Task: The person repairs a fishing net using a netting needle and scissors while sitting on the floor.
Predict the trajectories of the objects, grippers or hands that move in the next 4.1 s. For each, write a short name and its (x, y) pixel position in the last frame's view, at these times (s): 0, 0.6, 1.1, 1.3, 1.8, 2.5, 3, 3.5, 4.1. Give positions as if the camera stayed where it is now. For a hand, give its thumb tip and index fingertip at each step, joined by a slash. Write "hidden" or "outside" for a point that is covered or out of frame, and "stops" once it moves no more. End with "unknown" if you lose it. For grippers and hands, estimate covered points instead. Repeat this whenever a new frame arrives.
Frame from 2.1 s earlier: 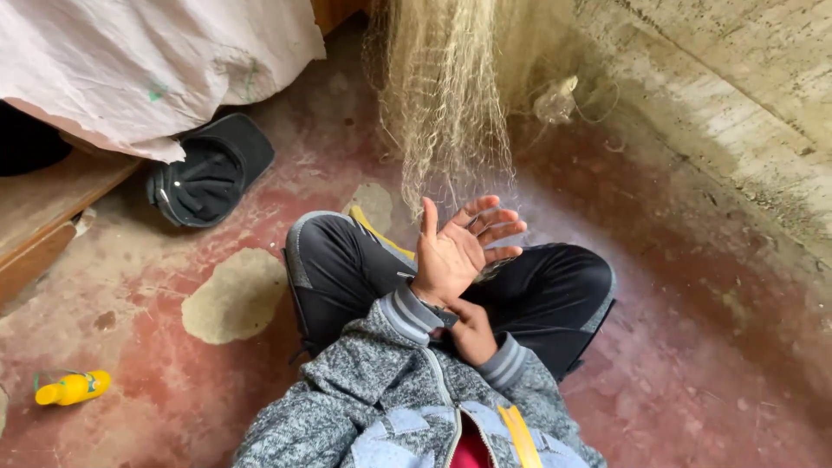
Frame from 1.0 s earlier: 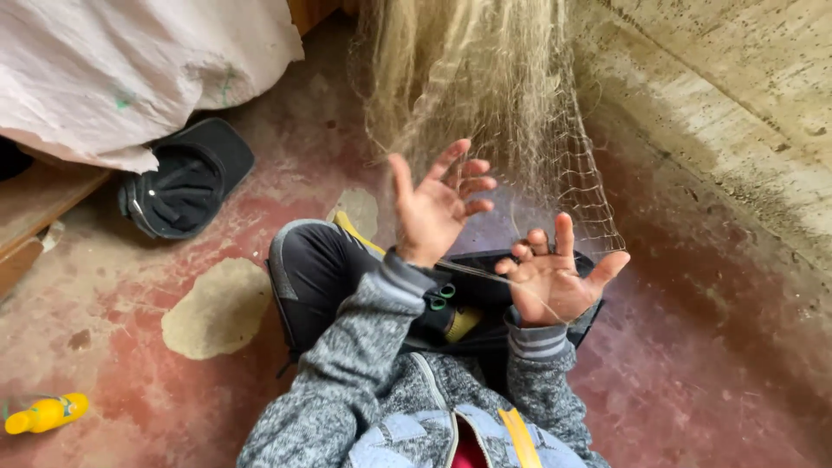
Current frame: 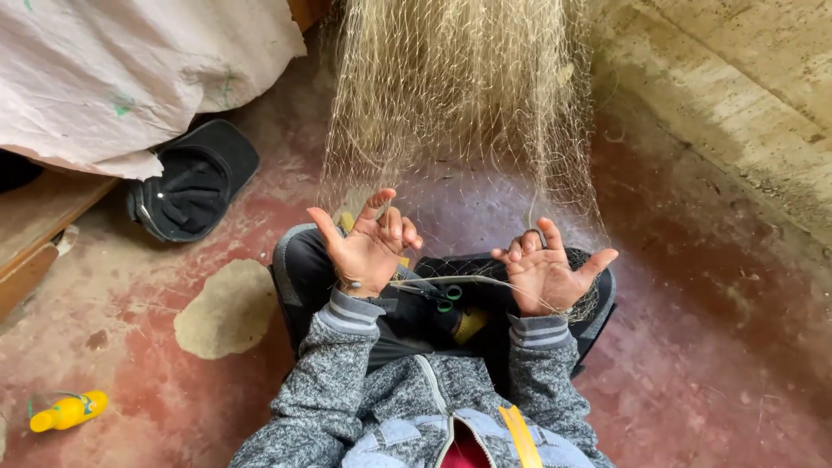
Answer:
pale fishing net: (462, 110) (476, 95) (487, 92) (480, 93) (432, 86) (460, 76) (483, 98) (476, 100) (458, 103)
left hand: (307, 217)/(393, 190) (326, 202)/(407, 177) (345, 215)/(436, 188) (353, 219)/(447, 197) (344, 196)/(443, 188) (406, 164)/(400, 125) (320, 177)/(410, 151) (314, 186)/(400, 163) (329, 202)/(436, 187)
right hand: (612, 256)/(543, 218) (625, 240)/(565, 197) (630, 229)/(568, 194) (609, 213)/(550, 197) (450, 224)/(431, 207) (592, 210)/(508, 174) (619, 177)/(572, 147) (613, 179)/(565, 151) (559, 183)/(518, 175)

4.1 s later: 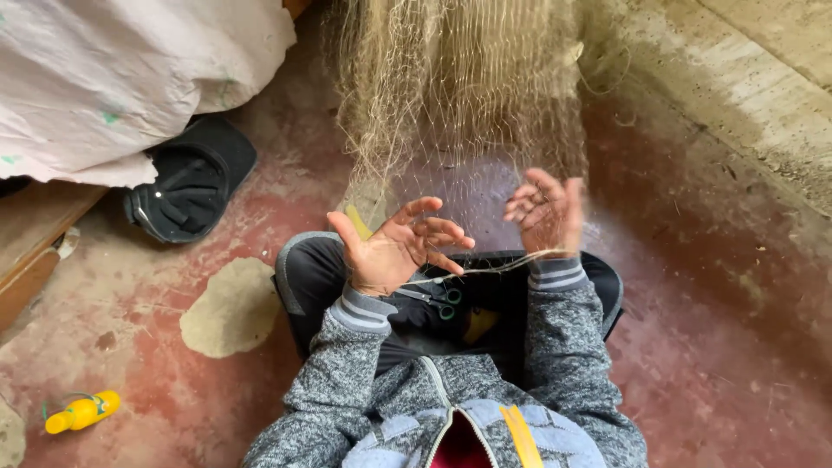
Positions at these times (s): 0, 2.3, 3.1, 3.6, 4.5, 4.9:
pale fishing net: (462, 104) (429, 80) (470, 55) (459, 49) (461, 74) (467, 90)
yellow-orange netting needle: (521, 437) (502, 212) (550, 246) (542, 230) (554, 233) (559, 234)
left hand: (326, 218)/(438, 200) (368, 246)/(437, 215) (310, 219)/(419, 148) (290, 243)/(412, 187) (308, 230)/(410, 191) (312, 231)/(414, 196)
right hand: (569, 184)/(526, 175) (503, 186)/(468, 178) (599, 222)/(530, 214) (588, 209)/(519, 198) (600, 222)/(535, 198) (606, 225)/(541, 198)

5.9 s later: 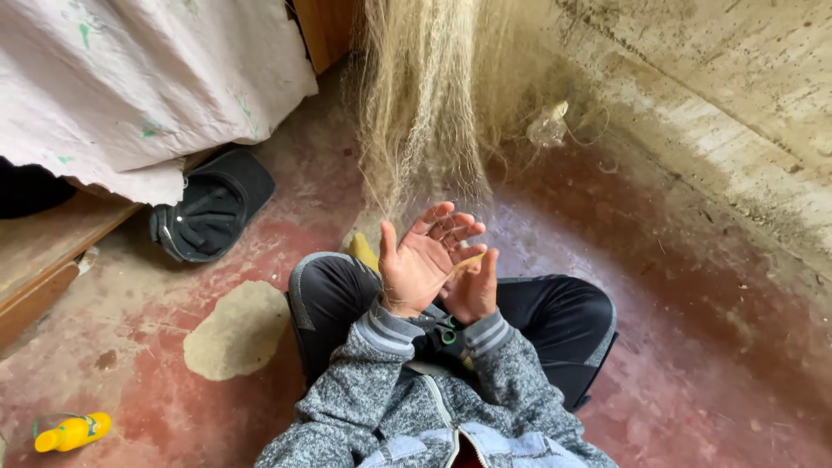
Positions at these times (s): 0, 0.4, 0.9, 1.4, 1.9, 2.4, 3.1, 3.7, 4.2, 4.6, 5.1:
pale fishing net: (433, 110) (468, 105) (497, 123) (477, 128) (445, 123) (451, 130) (451, 130) (432, 144) (431, 157) (420, 155) (422, 153)
yellow-orange netting needle: (468, 263) (570, 308) (606, 304) (586, 293) (558, 279) (553, 249) (556, 245) (549, 344) outside stops
green and black scissors: (442, 329) (442, 329) (442, 329) (442, 329) (442, 329) (442, 329) (442, 329) (442, 329) (442, 329) (442, 329) (438, 308)
left hand: (382, 222)/(448, 200) (416, 207)/(420, 191) (353, 238)/(453, 218) (384, 264)/(481, 249) (411, 310)/(499, 262) (409, 267)/(438, 217) (377, 267)/(438, 257) (386, 266)/(440, 271) (378, 268)/(435, 251) (361, 277)/(441, 250) (359, 283)/(448, 261)
right hand: (493, 251)/(474, 244) (578, 285)/(555, 303) (619, 279)/(605, 278) (600, 267)/(578, 255) (533, 254)/(534, 231) (521, 230)/(519, 240) (526, 226)/(522, 235) (499, 438)/(477, 425) (611, 438)/(606, 408) (443, 335)/(442, 310) (443, 333)/(438, 312)

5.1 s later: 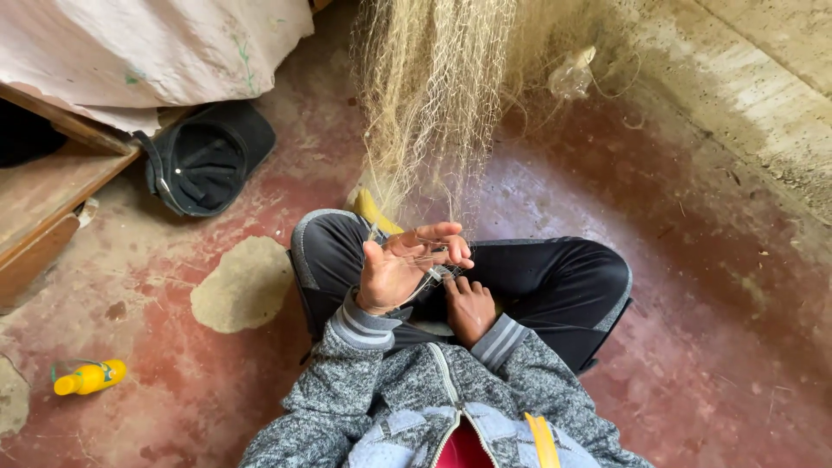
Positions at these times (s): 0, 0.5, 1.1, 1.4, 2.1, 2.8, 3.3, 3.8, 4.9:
green and black scissors: (445, 274) (477, 326) (529, 274) (516, 253) (516, 269) (520, 276) (534, 301) (550, 323) (550, 330)
left hand: (361, 249)/(457, 226) (360, 244)/(453, 232) (360, 259)/(461, 238) (356, 259)/(456, 235) (354, 262)/(454, 235) (351, 266)/(451, 236) (351, 271)/(450, 239) (353, 273)/(455, 241) (351, 286)/(447, 242)
right hand: (449, 297)/(444, 276) (488, 349)/(473, 314) (508, 291)/(499, 251) (508, 285)/(494, 246) (512, 279)/(499, 245) (513, 273)/(497, 247) (519, 274)/(499, 249) (519, 281)/(502, 253) (505, 291)/(506, 257)

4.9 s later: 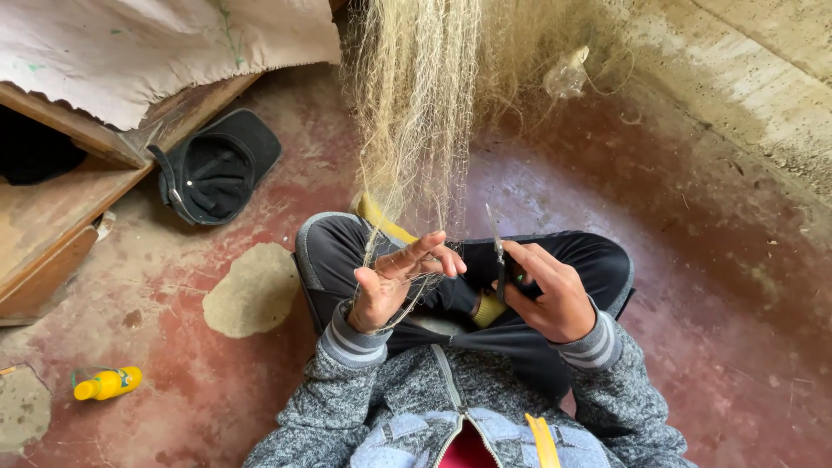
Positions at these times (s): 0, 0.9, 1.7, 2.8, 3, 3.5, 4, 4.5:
pale fishing net: (416, 110) (408, 113) (418, 120) (417, 129) (417, 129) (417, 130) (415, 128) (428, 117)
green and black scissors: (499, 254) (471, 245) (487, 240) (483, 237) (481, 239) (480, 240) (479, 234) (490, 218)
left hand: (351, 276)/(442, 232) (340, 264)/(420, 245) (368, 250)/(397, 251) (343, 251)/(399, 256) (344, 247)/(394, 256) (338, 248)/(393, 252) (344, 247)/(395, 245) (366, 232)/(416, 230)
right hand: (502, 280)/(501, 246) (474, 292)/(457, 249) (487, 289)/(475, 246) (481, 290)/(469, 248) (479, 291)/(468, 249) (478, 292)/(467, 250) (478, 284)/(467, 245) (489, 264)/(478, 226)

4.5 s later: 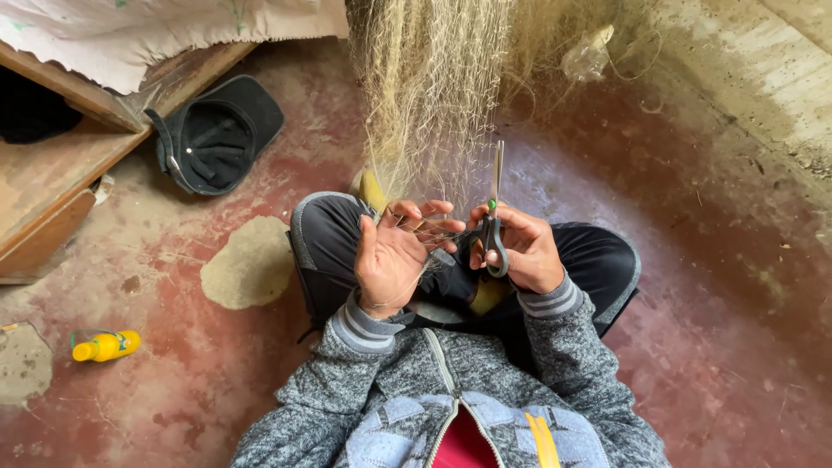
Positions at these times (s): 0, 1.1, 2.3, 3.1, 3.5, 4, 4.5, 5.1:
pale fishing net: (433, 97) (450, 75) (400, 80) (415, 86) (418, 89) (416, 94) (414, 99) (409, 100)
green and black scissors: (493, 209) (513, 188) (465, 197) (478, 201) (480, 204) (478, 208) (478, 211) (471, 214)
left hand: (362, 216)/(414, 218) (405, 215)/(422, 215) (357, 229)/(389, 235) (346, 208)/(388, 236) (339, 207)/(388, 240) (338, 210)/(378, 240) (355, 215)/(389, 244) (365, 219)/(395, 250)
right hand: (488, 258)/(479, 216) (513, 236)/(499, 195) (453, 243)/(450, 203) (467, 246)/(464, 205) (467, 248)/(465, 208) (467, 253)/(465, 210) (463, 257)/(460, 215) (459, 260)/(454, 216)

